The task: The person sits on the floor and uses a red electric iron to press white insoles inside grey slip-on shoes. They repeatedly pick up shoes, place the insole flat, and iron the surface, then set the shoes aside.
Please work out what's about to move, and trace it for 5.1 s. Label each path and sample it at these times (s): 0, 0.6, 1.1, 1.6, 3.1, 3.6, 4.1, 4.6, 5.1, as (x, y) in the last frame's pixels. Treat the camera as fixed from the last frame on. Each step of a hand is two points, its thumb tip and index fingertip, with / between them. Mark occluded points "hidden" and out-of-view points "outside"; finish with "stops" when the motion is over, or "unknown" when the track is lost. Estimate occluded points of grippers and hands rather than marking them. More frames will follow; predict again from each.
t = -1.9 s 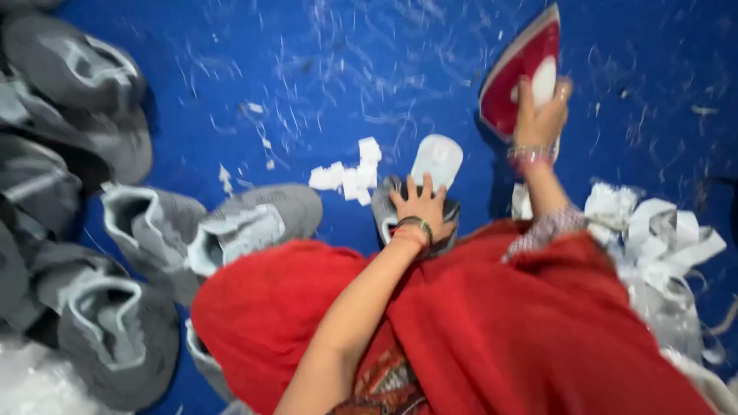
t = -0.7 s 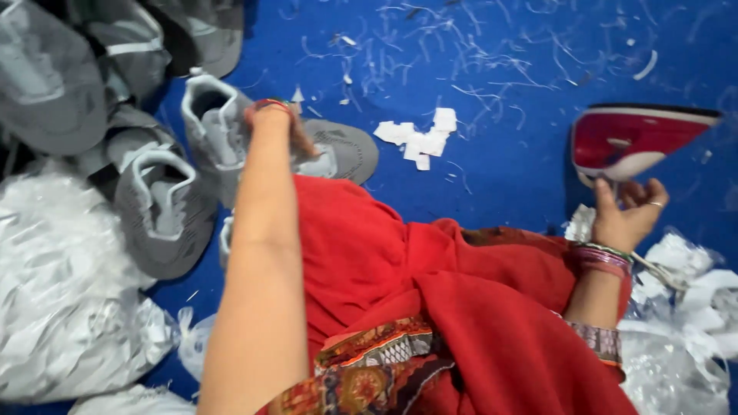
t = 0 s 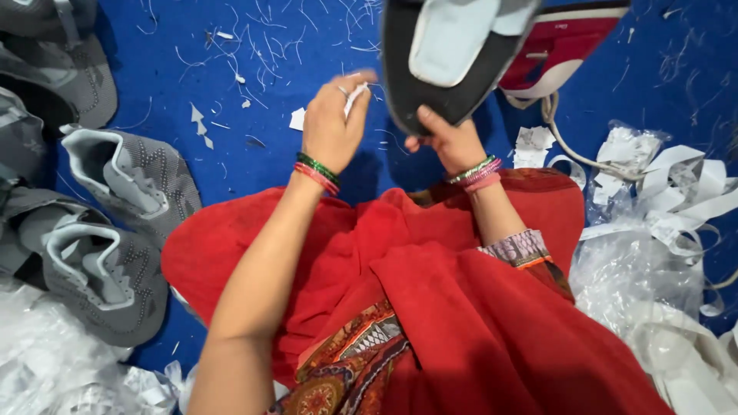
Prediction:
red electric iron: (559, 48) (559, 48) (559, 48) (559, 48) (559, 48) (559, 48) (559, 48) (559, 48) (541, 49)
grey shoe upper: (455, 52) (411, 90) (407, 109) (348, 90) (384, 172) (396, 171) (408, 166) (413, 166) (418, 162)
left hand: (370, 105)/(378, 92) (383, 92)/(332, 36) (424, 135)/(387, 125) (375, 94)/(346, 96) (344, 143)/(336, 136) (341, 139)/(335, 135) (433, 103)/(434, 98) (418, 129)/(431, 106) (415, 137)/(431, 109)
right hand: (429, 103)/(419, 99) (461, 82)/(430, 72) (464, 112)/(441, 87) (426, 205)/(416, 185) (406, 167)/(405, 151) (406, 170)/(429, 126) (421, 166)/(447, 114) (427, 167)/(444, 113) (523, 101)/(574, 87)

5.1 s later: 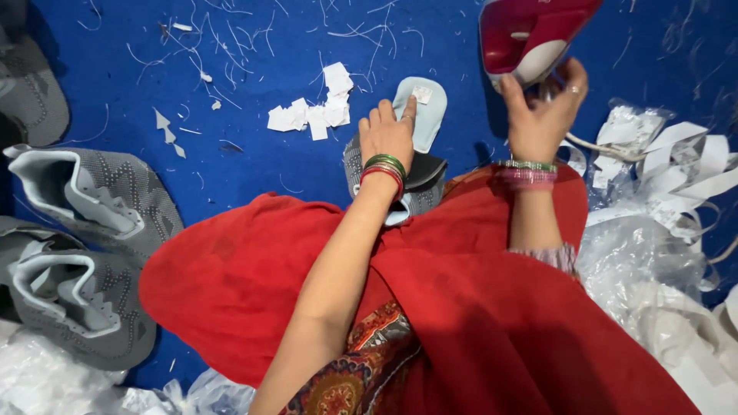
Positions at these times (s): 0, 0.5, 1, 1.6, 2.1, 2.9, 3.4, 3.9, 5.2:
red electric iron: (533, 37) (475, 81) (472, 50) (460, 78) (446, 70) (507, 34) (498, 16) (536, 15) (536, 15)
grey shoe upper: (401, 161) (399, 161) (395, 145) (393, 148) (394, 146) hidden hidden hidden hidden
grey shoe upper: (98, 198) (98, 198) (98, 198) (98, 198) (98, 198) (98, 198) (84, 220) (80, 149) (447, 129)
small white label: (422, 95) (422, 86) (421, 76) hidden hidden hidden hidden hidden hidden
left hand: (397, 125)/(411, 93) (404, 118)/(414, 92) (442, 165)/(422, 120) (438, 160)/(422, 120) (434, 164)/(419, 125) outside (102, 132)/(66, 119) (21, 112)/outside (446, 96)/(438, 73)
right hand: (508, 79)/(561, 61) (434, 78)/(469, 51) (428, 69)/(459, 23) (424, 88)/(455, 54) (411, 75)/(447, 42) (487, 48)/(523, 40) (502, 22)/(518, 1) (527, 48)/(547, 39) (440, 182)/(444, 153)

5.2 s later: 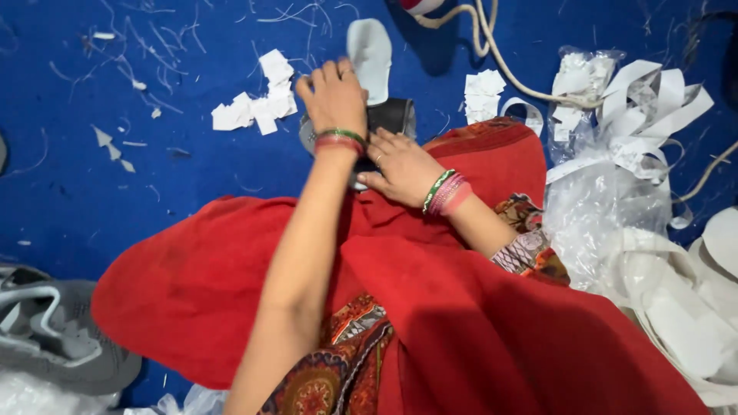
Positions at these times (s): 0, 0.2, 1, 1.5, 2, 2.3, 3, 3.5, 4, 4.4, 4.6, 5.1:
red electric iron: (421, 5) (421, 5) (421, 5) (421, 5) (421, 5) (421, 5) (408, 47) (388, 27) (385, 48) (365, 10) (362, 28) outside
grey shoe upper: (363, 121) (364, 133) (363, 144) (362, 145) (363, 143) (367, 143) (367, 136) (360, 125) (355, 121) (359, 123) (361, 127) (365, 126)
small white label: hidden hidden (470, 69) (372, 73) (369, 67) (370, 62) hidden hidden hidden hidden hidden (372, 55)
left hand: (362, 87)/(350, 64) (381, 105)/(375, 78) (377, 121)/(381, 100) (378, 125)/(379, 102) (387, 105)/(362, 71) (387, 103)/(364, 69) (386, 104)/(367, 68) (408, 136)/(375, 96) stops
right hand: (364, 176)/(365, 146) (434, 133)/(426, 126) (470, 62)/(475, 59) (374, 62)/(369, 57) (372, 61)/(368, 56) (424, 27)/(438, 21) (383, 58)/(406, 15) (368, 49)/(397, 3) (371, 57)/(397, 16) (355, 30)/outside (352, 39)/outside outside

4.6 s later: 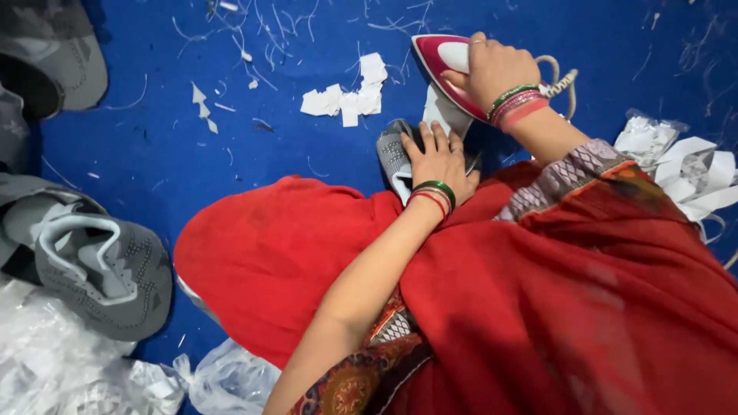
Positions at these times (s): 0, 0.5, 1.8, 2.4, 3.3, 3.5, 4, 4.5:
red electric iron: (470, 74) outside (549, 50) stops
grey shoe upper: (101, 274) (101, 274) (101, 274) (116, 165) (469, 131) (475, 130) (462, 127) (494, 156)
left hand: (475, 175)/(451, 132) (476, 174)/(453, 129) (369, 306)/(379, 299) (115, 178)/(114, 178) (439, 145)/(405, 94) (463, 177)/(437, 100) (462, 152)/(446, 102) (468, 153)/(437, 89)
right hand: (445, 76)/(481, 42) outside (614, 23)/(632, 22) (484, 115)/(484, 105) (515, 110)/(479, 98) (518, 111)/(485, 100) (487, 216)/(469, 185) (555, 165)/(554, 147)

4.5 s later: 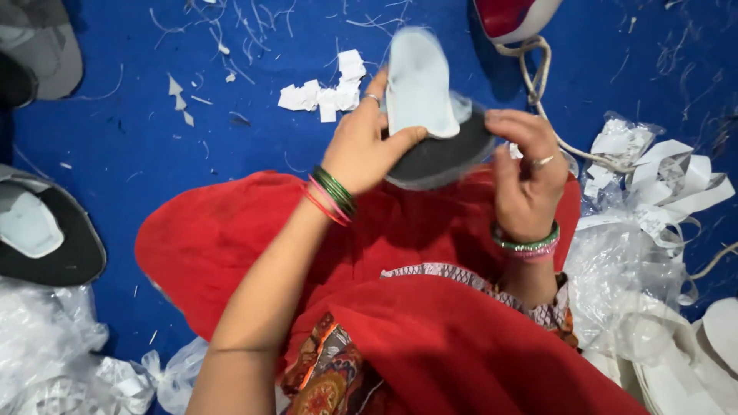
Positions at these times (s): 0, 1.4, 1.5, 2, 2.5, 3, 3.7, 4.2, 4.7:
grey shoe upper: (429, 127) (424, 134) (429, 134) (421, 145) (430, 142) (422, 143) (412, 143) stops
small white label: hidden hidden hidden hidden hidden (558, 122) (451, 91) (442, 83) (440, 86)
left hand: (420, 130)/(388, 61) (440, 144)/(441, 111) (439, 144)/(445, 101) (414, 146)/(426, 128) (419, 148)/(434, 129) (416, 142)/(428, 127) (418, 142)/(424, 131) (430, 136)/(428, 120) (441, 120)/(434, 86)
right hand: (498, 141)/(496, 122) (445, 160)/(456, 134) (444, 161)/(457, 136) (488, 146)/(493, 131) (551, 140)/(562, 135) (567, 126)/(568, 117) (459, 86)/(458, 78) (450, 78)/(451, 74) (463, 79)/(470, 73)

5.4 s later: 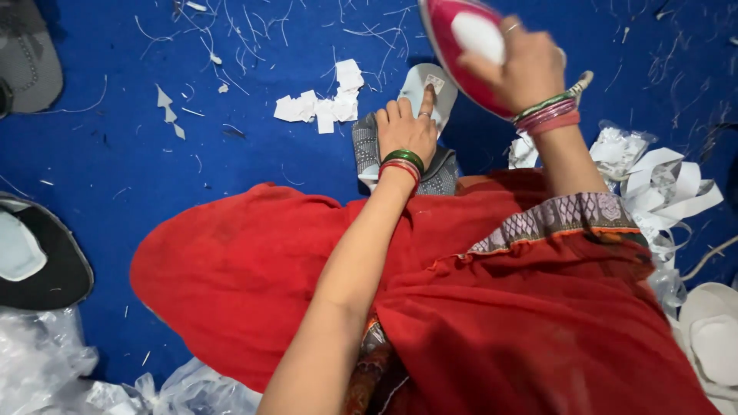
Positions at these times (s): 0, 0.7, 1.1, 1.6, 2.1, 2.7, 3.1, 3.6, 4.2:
red electric iron: (475, 52) (466, 48) (463, 49) (452, 54) outside outside (517, 28) stops
grey shoe upper: (406, 150) (402, 129) (401, 132) (400, 128) (406, 126) (409, 127) (411, 133) hidden hidden
small white label: (435, 84) hidden hidden hidden (444, 63) (444, 63) hidden hidden hidden
left hand: (430, 122)/(428, 86) (452, 148)/(433, 104) (452, 149)/(431, 108) (452, 148)/(431, 107) (452, 146)/(433, 107) (454, 151)/(435, 110) (456, 154)/(438, 113) unknown
right hand: (469, 48)/(501, 24) (428, 49)/(471, 12) (427, 51)/(462, 20) (422, 62)/(457, 29) outside (514, 47)/(539, 36) (446, 77)/(451, 66) (456, 93)/(455, 88) (476, 74)/(473, 72)

